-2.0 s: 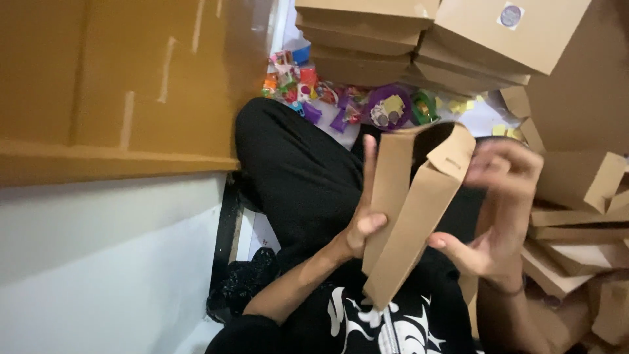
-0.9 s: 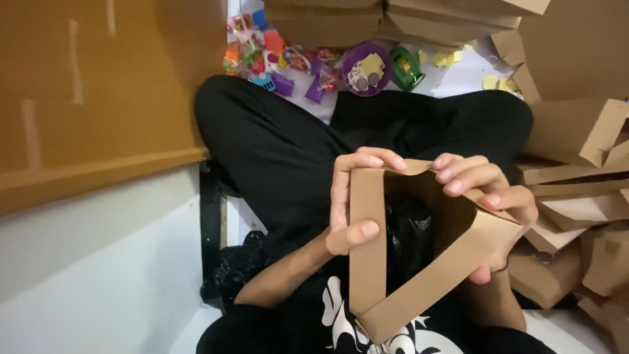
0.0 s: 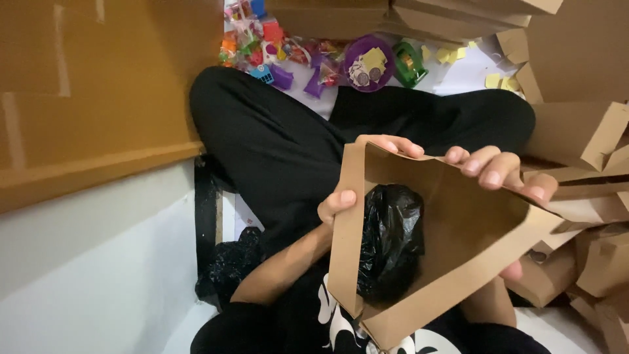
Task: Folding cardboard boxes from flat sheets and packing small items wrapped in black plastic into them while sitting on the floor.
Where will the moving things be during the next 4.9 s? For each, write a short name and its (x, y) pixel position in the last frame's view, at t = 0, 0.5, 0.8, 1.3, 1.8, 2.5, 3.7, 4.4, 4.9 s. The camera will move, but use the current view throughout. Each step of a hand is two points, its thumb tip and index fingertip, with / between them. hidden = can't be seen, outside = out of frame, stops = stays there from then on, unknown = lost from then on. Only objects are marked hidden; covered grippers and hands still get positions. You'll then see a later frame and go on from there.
brown cardboard box with sticker: (432, 241) (403, 239) (402, 239) (396, 220) (408, 221) (403, 221) (411, 209) (409, 219) (406, 183)
left hand: (356, 206)/(396, 157) (391, 206)/(408, 132) (393, 209)/(413, 143) (385, 179)/(402, 120) (394, 177)/(405, 160) (397, 177)/(406, 170) (413, 194)/(410, 185) (400, 181)/(402, 127) (342, 124)/(388, 117)
right hand: (510, 280)/(530, 197) (444, 227)/(433, 157) (441, 215)/(437, 152) (423, 192)/(411, 135) (429, 165)/(426, 154) (413, 163)/(409, 153) (435, 172)/(448, 166) (416, 171)/(393, 139) (443, 146)/(424, 96)

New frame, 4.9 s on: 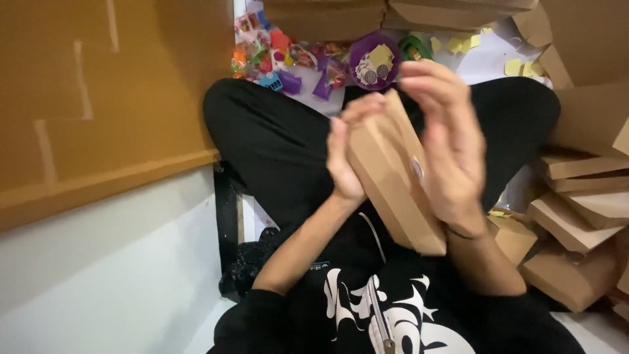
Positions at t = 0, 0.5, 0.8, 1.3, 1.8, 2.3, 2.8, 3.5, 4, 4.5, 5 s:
brown cardboard box with sticker: (395, 175) (365, 134) (370, 127) (374, 133) (380, 137) (383, 132) (354, 104) (394, 93) (422, 158) (417, 194) (405, 199)
left hand: (333, 121)/(378, 111) (276, 101)/(311, 70) (277, 106)/(317, 65) (310, 122)/(298, 79) (323, 126)/(314, 64) (341, 128)/(301, 81) (406, 172)/(408, 158) (341, 231)/(340, 148) (326, 180)/(336, 80) (409, 225)/(396, 125) (411, 214)/(368, 109)
right hand: (421, 136)/(401, 87) (383, 201)/(393, 155) (396, 184)/(407, 138) (440, 174)/(422, 140) (444, 169)/(439, 134) (450, 138)/(439, 117) (428, 161)/(421, 135) (373, 223)/(383, 178) (474, 215)/(505, 202) (458, 241)/(459, 178) (411, 174)/(399, 145)

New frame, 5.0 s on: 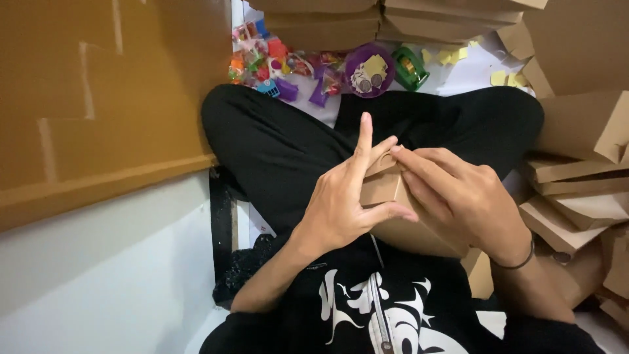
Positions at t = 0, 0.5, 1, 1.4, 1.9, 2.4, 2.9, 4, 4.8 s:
brown cardboard box with sticker: (408, 205) (414, 204) (415, 202) (389, 173) (386, 172) (407, 165) (370, 145) (388, 100) (359, 71)
left hand: (414, 219)/(368, 116) (418, 214)/(400, 172) (411, 213)/(406, 176) (406, 198)/(365, 145) (382, 193)/(377, 150) (343, 159)/(345, 144) (321, 143)/(297, 109) (338, 135)/(324, 115) (320, 98)/(310, 88)
right hand: (413, 180)/(400, 151) (420, 164)/(414, 140) (426, 165)/(419, 142) (401, 195)/(395, 156) (399, 194)/(384, 160) (431, 213)/(484, 113) (428, 191)/(469, 118) (443, 131)/(461, 116) (401, 94)/(408, 86)

